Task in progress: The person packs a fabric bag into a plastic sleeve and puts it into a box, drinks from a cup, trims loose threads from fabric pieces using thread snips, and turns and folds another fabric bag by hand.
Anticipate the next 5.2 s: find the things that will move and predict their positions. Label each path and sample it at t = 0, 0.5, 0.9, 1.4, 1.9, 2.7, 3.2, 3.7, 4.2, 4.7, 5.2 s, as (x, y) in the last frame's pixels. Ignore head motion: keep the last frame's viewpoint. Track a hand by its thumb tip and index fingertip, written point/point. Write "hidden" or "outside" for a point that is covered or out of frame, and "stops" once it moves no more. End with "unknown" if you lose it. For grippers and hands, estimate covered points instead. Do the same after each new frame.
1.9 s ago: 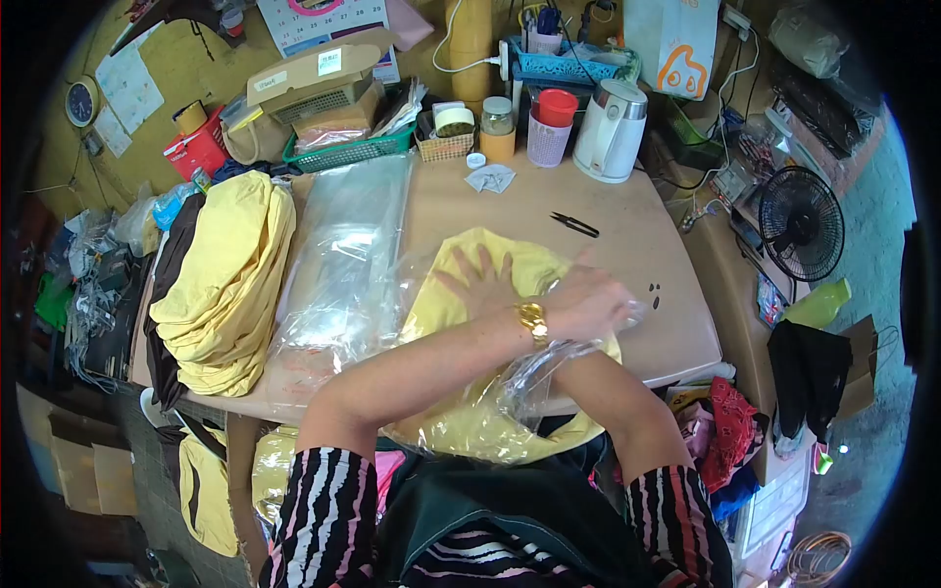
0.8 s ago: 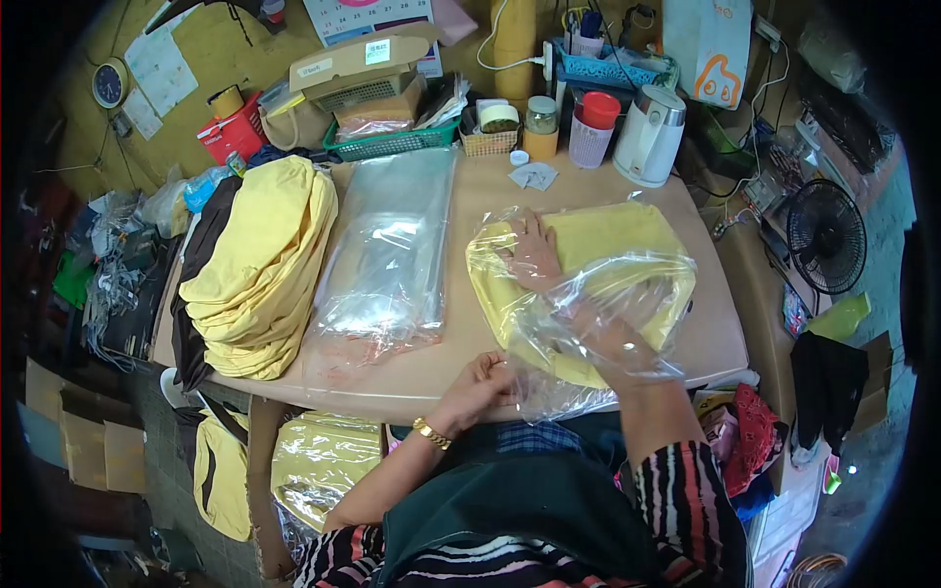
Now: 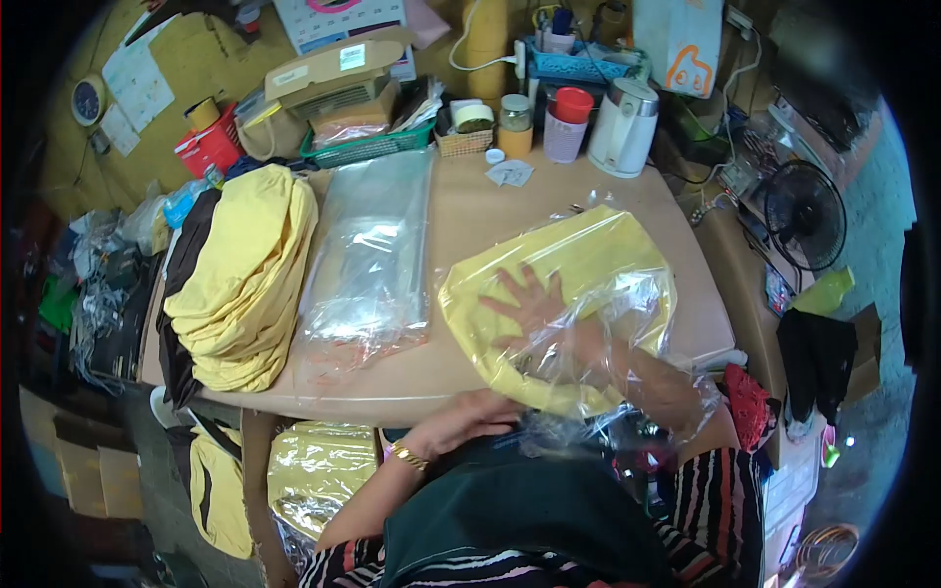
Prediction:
yellow fabric bag: (559, 301) (535, 323) (529, 319) (519, 329) (453, 257) (429, 307) (439, 311) (435, 317) (438, 320) (442, 333) (461, 332)
clear plastic sleeve: (576, 326) (558, 337) (549, 332) (551, 349) (526, 258) (500, 279) (494, 297) (512, 306) (496, 305) (496, 317) (512, 319)
left hand: (514, 415)/(523, 405) (473, 384)/(483, 388) (463, 365)/(467, 369) (420, 333)/(431, 336) (335, 243)/(345, 237) (367, 390)/(380, 397) (436, 316)/(409, 278) (446, 326)/(414, 290) (445, 329)/(414, 291) (350, 243)/(337, 228) (407, 232)/(388, 202)
right hand: (497, 344)/(485, 297) (537, 277)/(558, 238) (528, 275)/(539, 226) (525, 358)/(523, 304) (671, 164)/(586, 164) (654, 270)/(647, 277) (601, 327)/(601, 318) (493, 304)/(484, 280) (577, 207)/(606, 202) (627, 257)/(636, 253) (645, 247)/(648, 255)

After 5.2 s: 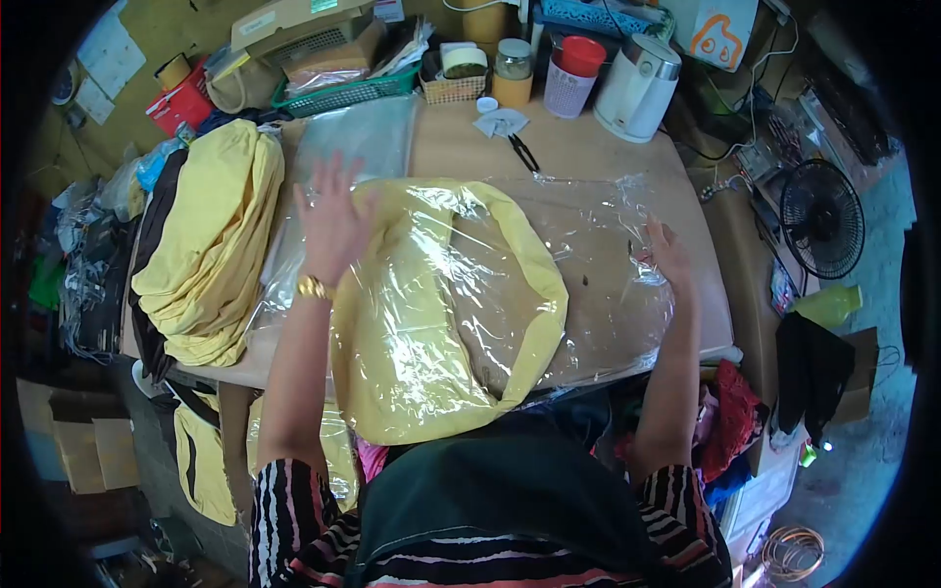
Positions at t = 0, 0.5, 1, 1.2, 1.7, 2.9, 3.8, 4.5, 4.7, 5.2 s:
yellow fabric bag: (434, 309) (485, 287) (438, 238) (370, 266) (398, 285) (397, 318) (409, 326) (407, 317) (411, 315) (412, 310)
clear plastic sleeve: (493, 297) (589, 236) (573, 183) (462, 253) (469, 277) (440, 299) (446, 270) (451, 318) (452, 316) (444, 311)
left hand: (375, 194)/(354, 160) (356, 227)/(339, 200) (379, 276)/(359, 242) (290, 279)/(256, 249) (383, 203)/(355, 175) (326, 231)/(314, 220) (214, 101)/(198, 105) (526, 282)/(532, 197) (540, 299)/(532, 200) (505, 323)/(519, 301)
right hand: (651, 226)/(652, 233) (806, 32)/(779, 31) unknown

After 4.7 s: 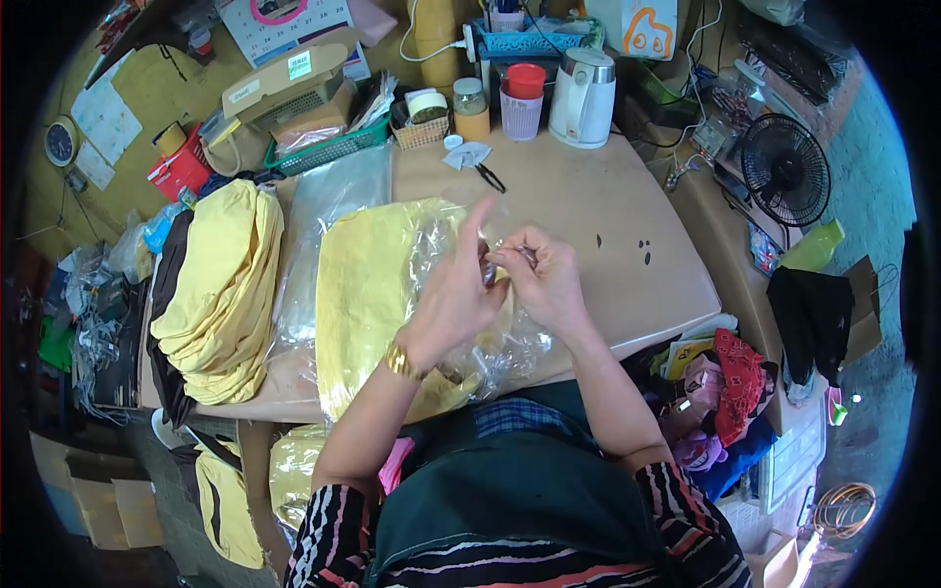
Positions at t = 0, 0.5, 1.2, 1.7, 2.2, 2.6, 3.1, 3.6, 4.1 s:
clear plastic sleeve: (434, 306) (427, 304) (426, 304) (426, 305) (413, 309) stops
left hand: (506, 281)/(482, 201) (481, 308)/(487, 284) (492, 278)/(502, 252) (486, 306)/(473, 310) (496, 306)/(471, 262) (475, 299)/(473, 287) (472, 295)/(475, 292) (492, 313)/(491, 304) (490, 303)/(489, 294)
right hand: (494, 255)/(499, 257) (500, 259)/(498, 244) (499, 235)/(494, 227) (542, 234)/(543, 215) (486, 281)/(474, 277) (506, 295)/(508, 283) (504, 297)/(504, 296) (497, 291)/(501, 288) (516, 286)/(510, 272)

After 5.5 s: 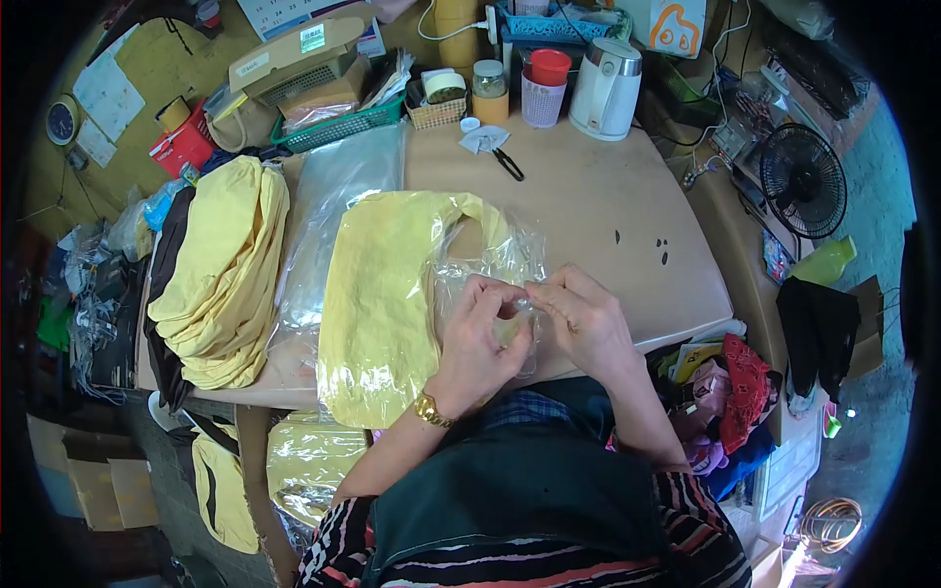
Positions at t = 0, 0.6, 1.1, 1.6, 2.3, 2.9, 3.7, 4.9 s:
yellow fabric bag: (412, 304) (414, 301) (414, 302) (418, 306) (681, 189) (567, 280) (562, 266) (560, 258)
clear plastic sleeve: (429, 304) (428, 302) (429, 303) (437, 303) (649, 150) (522, 285) (483, 267) (470, 268)
left hand: (522, 316)/(520, 297) (531, 312)/(533, 298) (496, 305)/(489, 301) (453, 311)/(435, 267) outside (408, 243)/(396, 244) (296, 216)/(308, 231) (307, 316)/(298, 326)
right hand: (542, 304)/(537, 291) (538, 299)/(529, 311) (560, 271)/(554, 275) (543, 296)/(572, 269) (594, 261)/(543, 245) (593, 210)/(601, 195) (546, 201)/(559, 178) (550, 192)/(566, 175)

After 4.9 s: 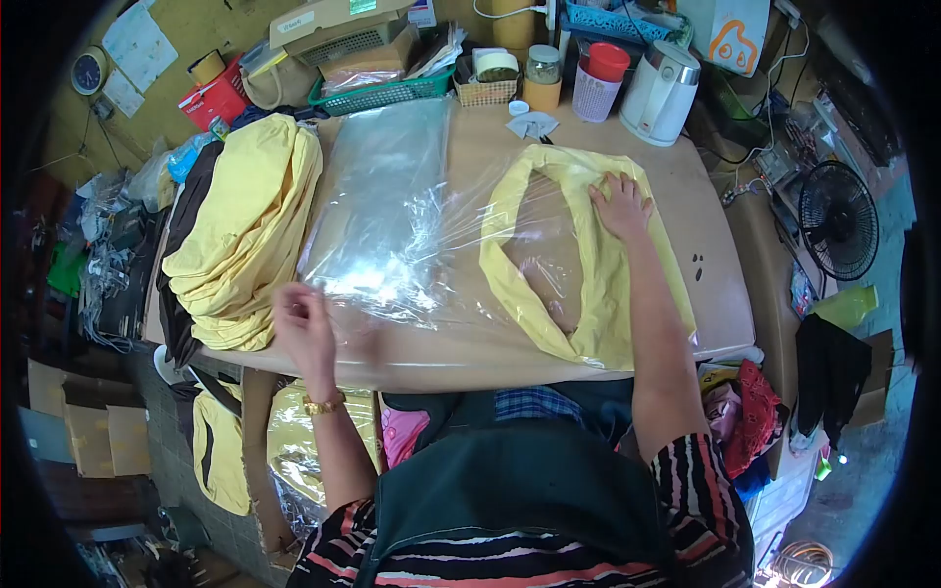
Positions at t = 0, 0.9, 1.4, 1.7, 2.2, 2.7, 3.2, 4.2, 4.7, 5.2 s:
yellow fabric bag: (595, 257) hidden hidden (590, 268) (586, 267) (578, 278) (236, 401) (313, 426) stops
clear plastic sleeve: (507, 257) (514, 269) (512, 269) (510, 269) (507, 278) (500, 297) (229, 428) (312, 433) stops
left hand: (331, 287)/(321, 297) (365, 191)/(368, 198) (375, 197)/(350, 181) (438, 267)/(424, 233) (377, 270)/(361, 284) (435, 271)/(428, 232) (210, 521)/(202, 521) (193, 455)/(196, 452) unknown

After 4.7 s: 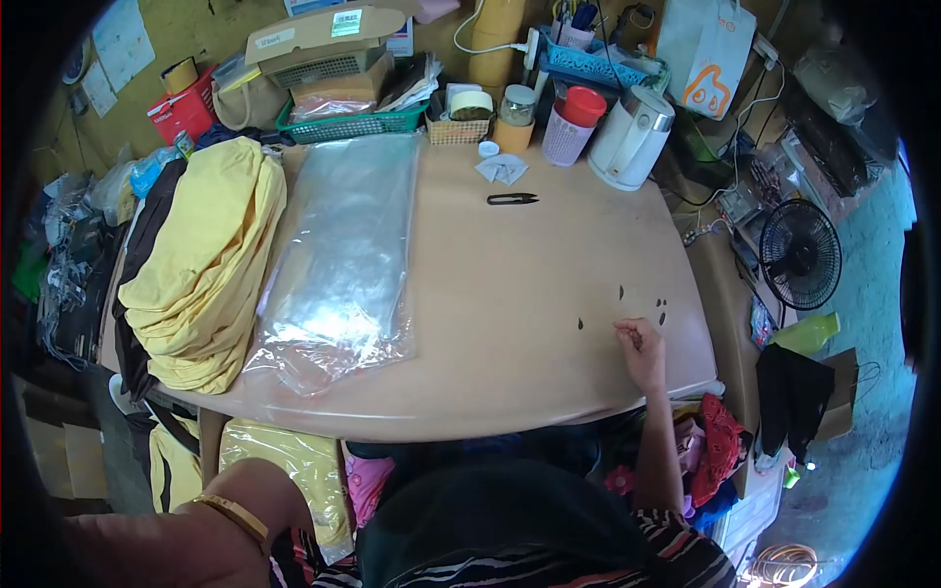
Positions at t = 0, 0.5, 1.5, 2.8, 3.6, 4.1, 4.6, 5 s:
red plastic cup: (579, 115) (579, 115) (623, 97) (574, 368) (663, 493) (734, 499) (779, 482) (792, 479)
round red cup lid: (585, 100) (585, 100) (642, 64) (586, 339) (435, 398) (435, 409) stops
right hand: (622, 328)/(620, 323) (609, 315)/(610, 306) (625, 83)/(644, 49) (525, 394)/(552, 338) (641, 475)/(677, 381) (749, 448)/(759, 408) (782, 456)/(822, 415) (799, 447)/(847, 390)

